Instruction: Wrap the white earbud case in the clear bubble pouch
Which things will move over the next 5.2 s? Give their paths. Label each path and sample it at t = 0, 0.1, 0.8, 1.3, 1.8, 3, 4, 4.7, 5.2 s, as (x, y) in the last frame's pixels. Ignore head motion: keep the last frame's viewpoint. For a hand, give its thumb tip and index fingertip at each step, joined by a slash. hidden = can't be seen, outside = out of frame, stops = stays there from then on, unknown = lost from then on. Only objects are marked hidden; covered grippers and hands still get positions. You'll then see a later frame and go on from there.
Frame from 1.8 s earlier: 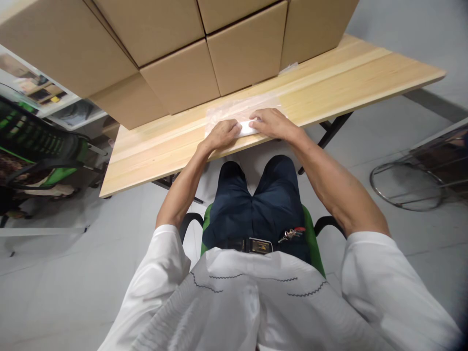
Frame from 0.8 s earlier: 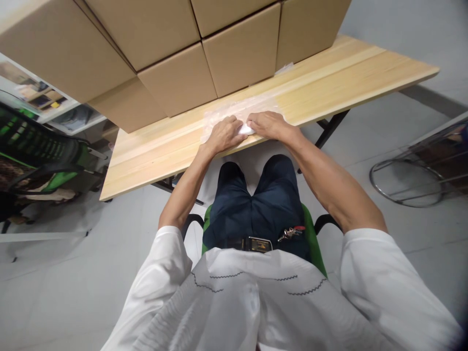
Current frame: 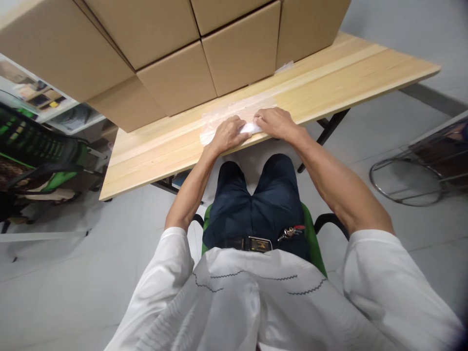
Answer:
left hand: (248, 135)/(245, 131) (248, 135)/(246, 131) (248, 135)/(246, 132) (248, 136)/(246, 131) (225, 140)/(222, 138) (240, 138)/(241, 131) (240, 122)/(236, 131) (240, 123)/(234, 132) (233, 125)/(232, 125)
right hand: (255, 119)/(252, 122) (260, 114)/(260, 119) (255, 121)/(248, 123) (246, 135)/(236, 134) (246, 136)/(236, 135) (248, 136)/(238, 131) (245, 122)/(244, 126) (241, 119)/(243, 119) (247, 134)/(238, 128)

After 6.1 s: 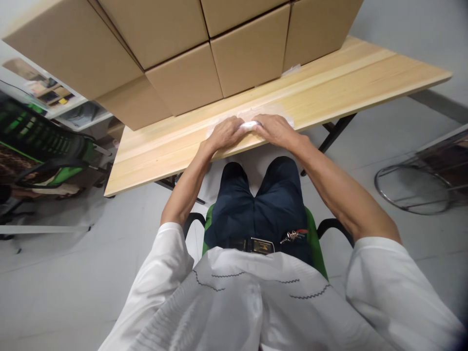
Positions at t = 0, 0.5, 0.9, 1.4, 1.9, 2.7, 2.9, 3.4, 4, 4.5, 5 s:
left hand: (247, 127)/(244, 131) (244, 119)/(239, 133) (235, 123)/(233, 131) (217, 129)/(215, 135) (246, 132)/(247, 126) (247, 135)/(249, 132) (247, 136)/(249, 133) (247, 130)/(247, 133) (245, 120)/(244, 129) (247, 121)/(245, 127) (256, 137)/(246, 131)
right hand: (252, 128)/(248, 127) (249, 120)/(250, 124) (252, 119)/(255, 122) (254, 119)/(256, 119) (252, 119)/(256, 119) (254, 116)/(259, 119) (256, 115)/(261, 118) (259, 112)/(263, 119) (250, 117)/(249, 119) (253, 121)/(251, 119) (252, 126)/(251, 128)

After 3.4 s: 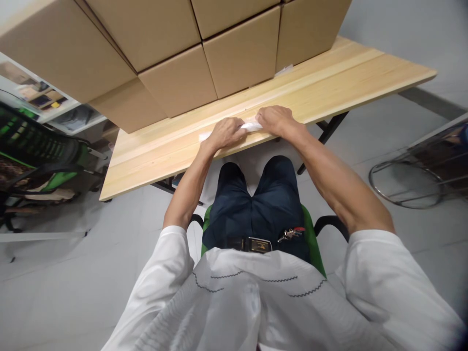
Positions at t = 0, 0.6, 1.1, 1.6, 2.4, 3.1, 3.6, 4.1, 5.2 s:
clear bubble pouch with white earbud case inside: (248, 126) (244, 126) (244, 127) (243, 132) (243, 141) (245, 142) (246, 139) (239, 138) (241, 133)
left hand: (242, 131)/(243, 133) (240, 121)/(239, 130) (242, 121)/(241, 127) (251, 137)/(242, 131) (247, 150)/(240, 136) (238, 149)/(242, 139) (244, 144)/(240, 142) (244, 141)/(237, 141) (242, 146)/(242, 136)
right hand: (254, 113)/(258, 119) (244, 117)/(244, 120) (248, 121)/(246, 119) (247, 126)/(246, 128) (248, 147)/(244, 139) (255, 143)/(250, 144) (262, 139)/(259, 136) (238, 151)/(228, 132) (246, 135)/(243, 129)

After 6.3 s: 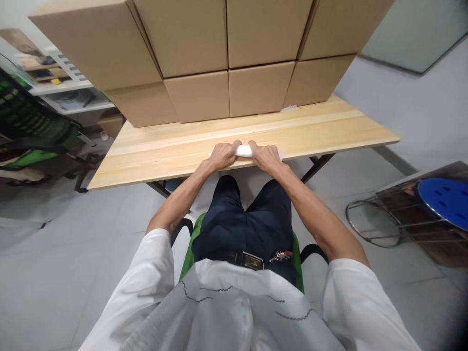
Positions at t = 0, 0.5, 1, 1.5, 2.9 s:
left hand: (232, 155)/(238, 148) (224, 151)/(230, 143) (220, 152)/(227, 143) (218, 151)/(224, 144) (219, 152)/(230, 139)

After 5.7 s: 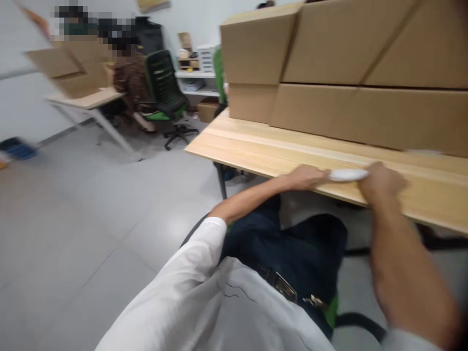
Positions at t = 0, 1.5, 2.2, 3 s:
clear bubble pouch with white earbud case inside: (347, 175) (340, 159) (331, 163) (331, 163)
left hand: (321, 180)/(323, 179) (308, 154)/(307, 156) (303, 133)/(301, 141) (326, 176)/(333, 168)
right hand: (370, 176)/(373, 175) (375, 174)/(373, 167) (374, 160)/(371, 152) (353, 172)/(347, 177)

